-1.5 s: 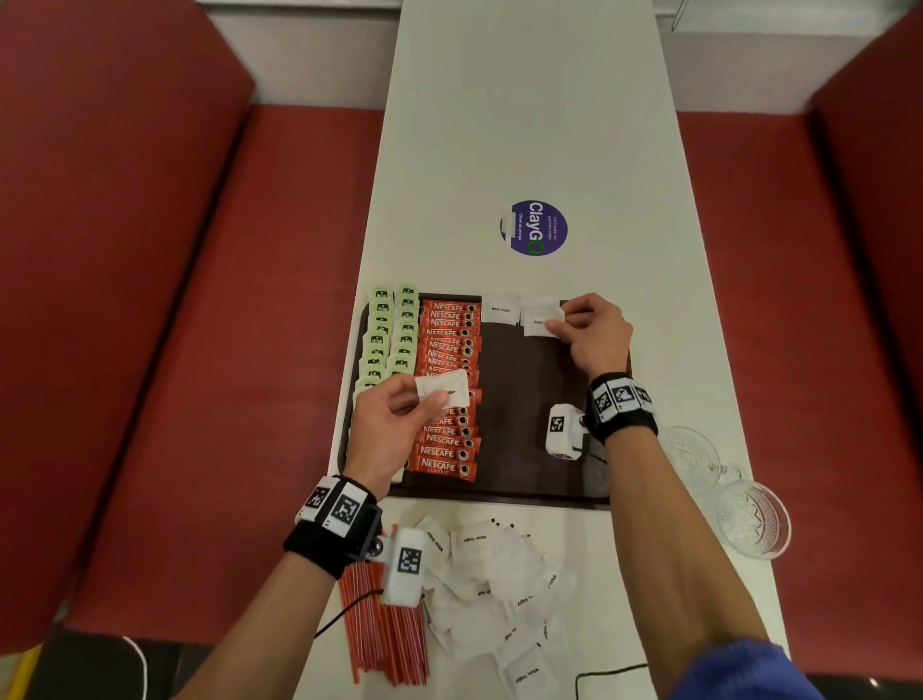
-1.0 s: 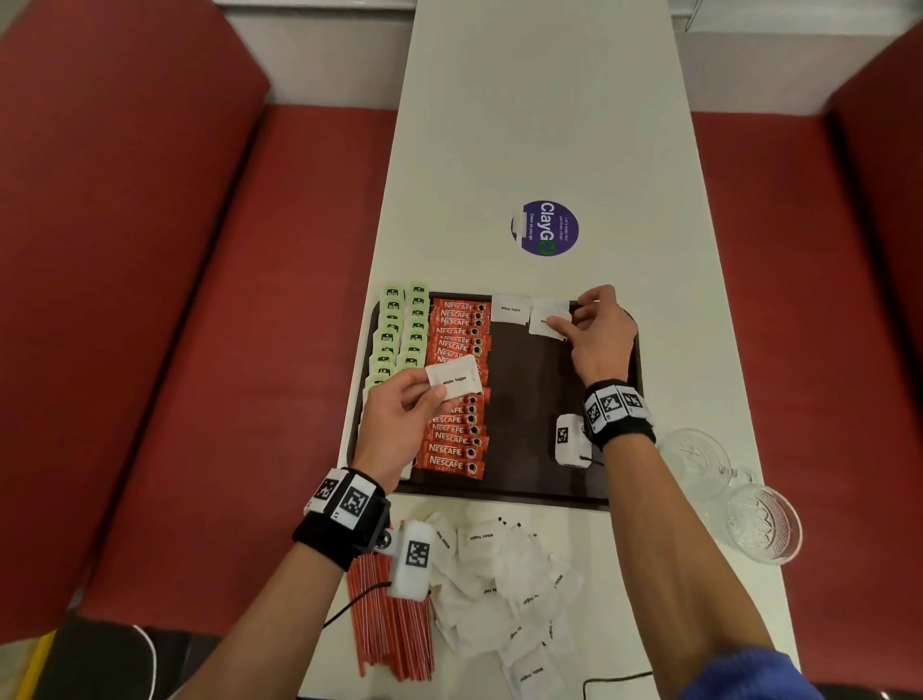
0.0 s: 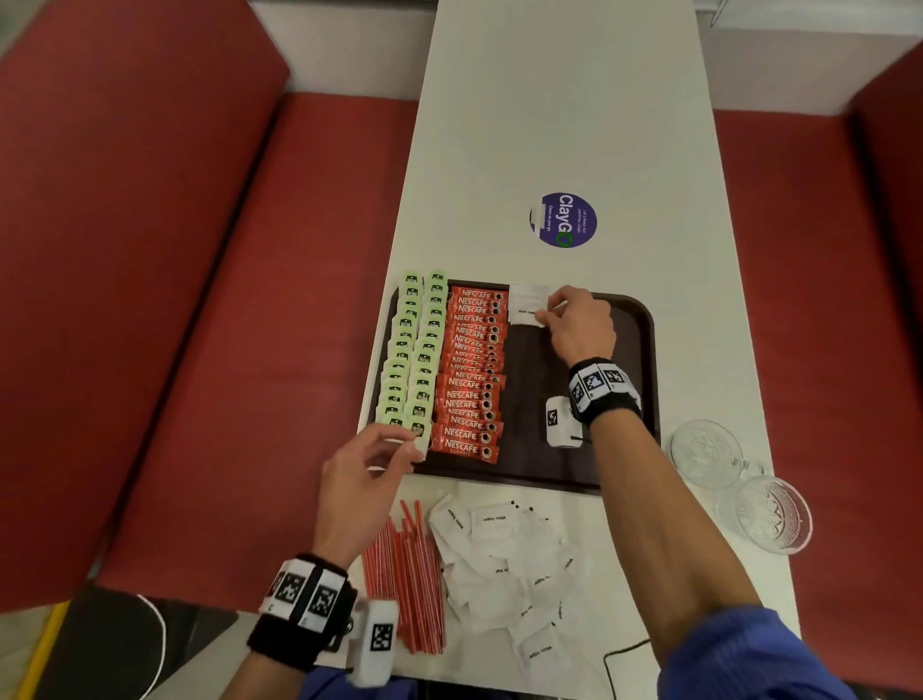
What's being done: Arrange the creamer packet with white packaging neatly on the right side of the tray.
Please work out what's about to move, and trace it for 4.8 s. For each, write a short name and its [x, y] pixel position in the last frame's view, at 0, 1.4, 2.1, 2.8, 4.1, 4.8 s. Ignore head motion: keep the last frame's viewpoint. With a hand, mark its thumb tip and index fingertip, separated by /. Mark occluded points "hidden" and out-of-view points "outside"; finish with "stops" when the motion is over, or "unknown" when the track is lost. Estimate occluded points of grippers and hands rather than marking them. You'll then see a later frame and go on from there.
white creamer packet: [528, 307] [531, 334] [531, 334] hidden hidden hidden
white creamer packet: hidden [513, 527] [510, 495] [543, 324] [532, 322] [530, 325]
small bunch of white creamer packets: hidden [437, 511] [476, 502] [466, 432] [431, 421] [446, 420]
left hand: [409, 448]/[413, 439] [451, 519]/[445, 516] [488, 488]/[499, 481] [459, 419]/[460, 410] [429, 421]/[426, 408] [464, 418]/[445, 410]
right hand: [539, 313]/[548, 310] [508, 534]/[516, 530] [503, 502]/[521, 502] [566, 336]/[568, 330] [541, 327]/[552, 324] [463, 420]/[470, 408]

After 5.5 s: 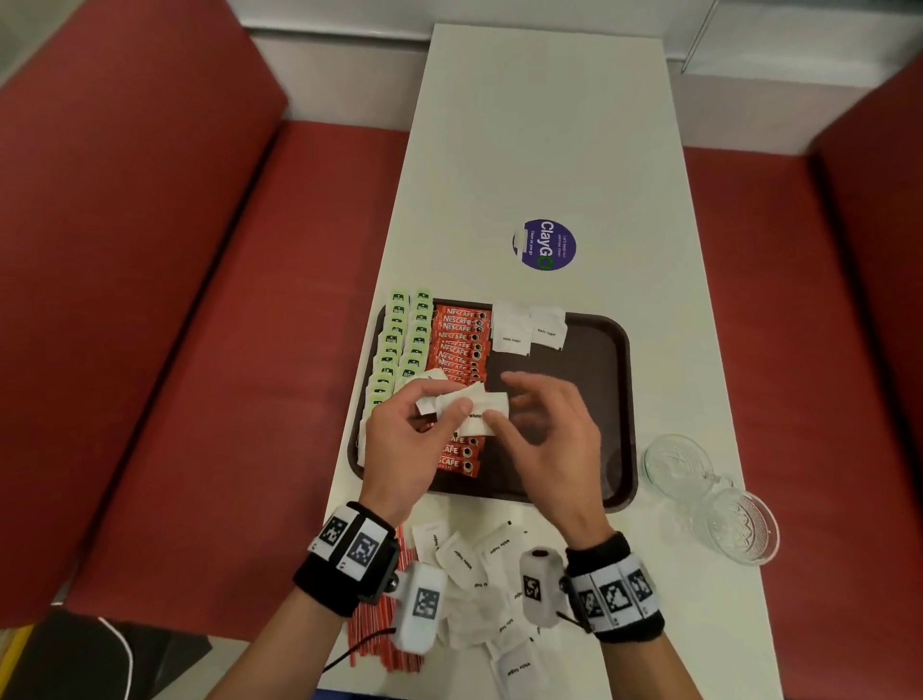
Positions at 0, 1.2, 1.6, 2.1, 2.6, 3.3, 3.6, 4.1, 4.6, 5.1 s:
small bunch of white creamer packets: [464, 408] [471, 442] [471, 444] [439, 422] [421, 419] [469, 437] [481, 421] [557, 339] [547, 341] [549, 351]
white creamer packet: hidden [461, 405] [508, 371] [514, 359] stops
left hand: [465, 403]/[459, 388] [479, 445]/[482, 436] [474, 441]/[478, 433] [435, 427]/[431, 401] [419, 427]/[412, 398] [456, 430]/[466, 428] [469, 425]/[474, 423] [437, 467]/[444, 454] [420, 497]/[427, 488] [479, 554]/[470, 535]
right hand: [492, 414]/[505, 384] [467, 362]/[464, 370] [519, 375]/[531, 371] [522, 355]/[536, 358] [517, 356]/[534, 357] [486, 440]/[484, 428] [494, 426]/[502, 414] [562, 342]/[583, 335] [556, 333]/[578, 329] [511, 584]/[537, 554]

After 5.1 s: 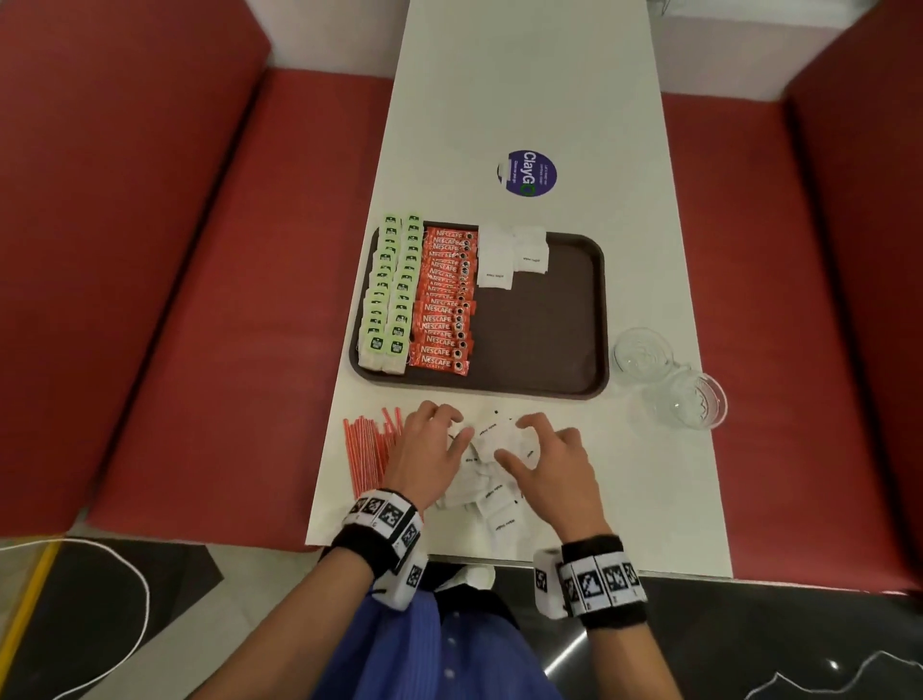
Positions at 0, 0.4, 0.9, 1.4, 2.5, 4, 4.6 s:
white creamer packet: hidden [511, 438] [519, 407] [537, 342] [532, 268] hidden hidden
stack of white creamer packets: hidden [487, 428] [487, 401] [475, 371] [455, 322] [440, 313] [442, 304]
left hand: [470, 428]/[462, 416] [501, 444]/[487, 436] [498, 401]/[498, 386] [484, 367]/[482, 341] [449, 336]/[455, 296] [442, 312]/[443, 301] [451, 307]/[458, 299]
right hand: [498, 451]/[521, 429] [499, 456]/[516, 435] [514, 410]/[531, 396] [543, 336]/[547, 331] [537, 274]/[554, 253] [536, 272]/[555, 261] [482, 304]/[489, 311]

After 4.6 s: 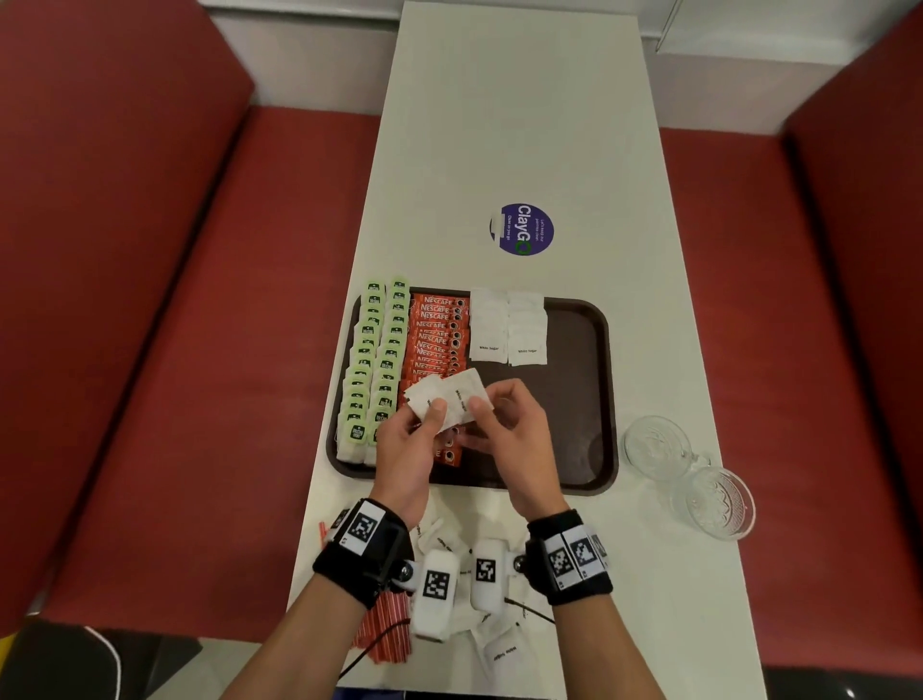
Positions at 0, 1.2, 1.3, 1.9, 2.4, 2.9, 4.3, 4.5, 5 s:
stack of white creamer packets: [428, 398] [398, 418] [396, 419] [395, 421] [441, 434] [465, 437] [493, 389] stops
white creamer packet: [464, 394] [488, 369] [488, 370] [486, 371] [488, 372] [491, 373] hidden hidden hidden
left hand: [439, 403]/[446, 391] [402, 418]/[399, 402] [402, 418]/[400, 403] [402, 421]/[398, 405] [435, 428]/[422, 430] [457, 407]/[474, 401] [470, 377]/[478, 365] [471, 377]/[477, 361] [482, 401]/[485, 377]
right hand: [473, 401]/[482, 407] [499, 347]/[492, 334] [500, 355]/[496, 338] [489, 361]/[504, 345] [441, 399]/[445, 393] [462, 464]/[464, 463] [502, 395]/[515, 389] [503, 393]/[515, 387] [512, 380]/[514, 378]

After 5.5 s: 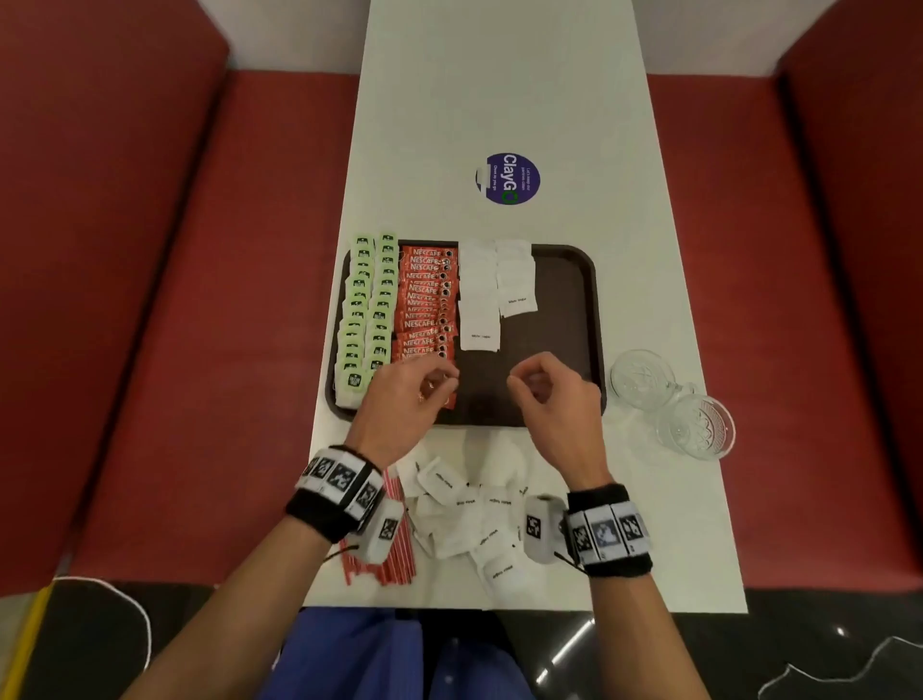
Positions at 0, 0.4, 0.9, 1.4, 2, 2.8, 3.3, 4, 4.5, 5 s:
few white creamer packets: hidden hidden [438, 463] [468, 465] [489, 450] [507, 426] [523, 345] [518, 326] [518, 324] [518, 333]
left hand: [453, 383]/[456, 375] [450, 490]/[410, 452] [448, 469]/[439, 450] [469, 475]/[471, 447] [460, 431]/[474, 446] [509, 447]/[507, 425] [510, 356]/[502, 336] [482, 346]/[482, 322] [482, 344]/[484, 319] [459, 498]/[457, 482]
right hand: [517, 379]/[516, 381] [464, 524]/[490, 481] [503, 485]/[497, 481] [493, 484]/[498, 473] [501, 451]/[516, 460] [525, 422]/[526, 419] [529, 351]/[534, 351] [517, 323]/[535, 325] [514, 331]/[537, 318] [518, 492]/[528, 468]

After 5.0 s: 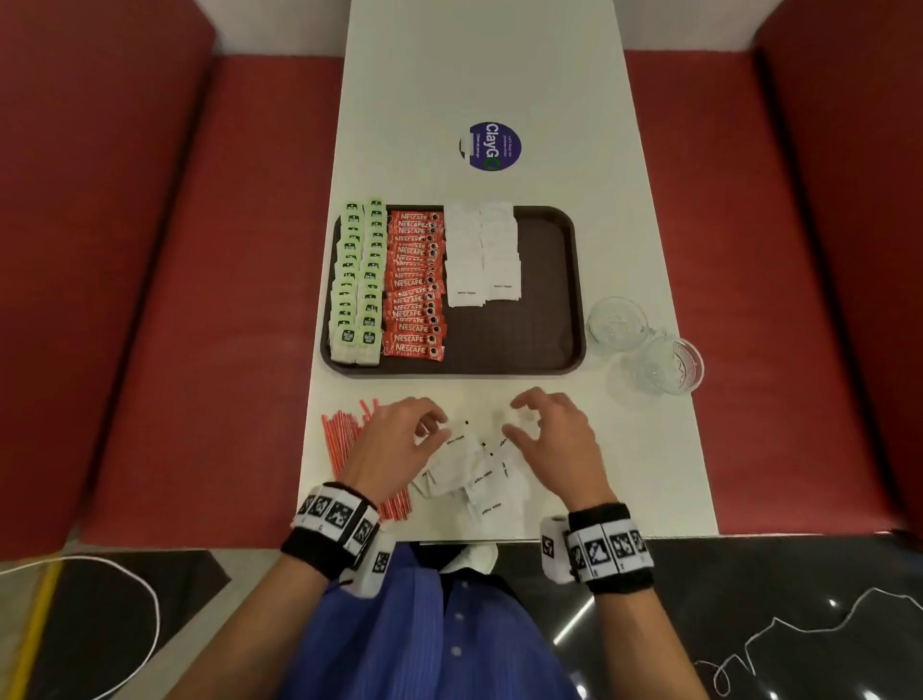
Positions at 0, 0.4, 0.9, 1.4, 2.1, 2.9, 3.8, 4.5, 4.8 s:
handful of white creamer packets: hidden [438, 448] [459, 394] [447, 374] [421, 356] [420, 341] [410, 328] [402, 329] [394, 334]
white creamer packet: hidden hidden hidden [454, 360] [504, 289] hidden [498, 279] hidden hidden
white creamer packet: hidden hidden hidden hidden [438, 353] [437, 335] [448, 338] [471, 308] [466, 306]
left hand: [448, 433]/[446, 419] [432, 456]/[436, 419] [451, 394]/[454, 391] [465, 381]/[462, 354] [441, 362]/[434, 341] [440, 341]/[435, 324] [425, 328]/[431, 313] [403, 328]/[404, 316] [391, 342]/[395, 319]
right hand: [503, 427]/[513, 406] [461, 460]/[455, 443] [482, 386]/[476, 386] [470, 357]/[484, 365] [515, 283]/[513, 272] [453, 291]/[456, 294] [449, 337]/[470, 315] [475, 302]/[491, 303] [469, 301]/[484, 305]

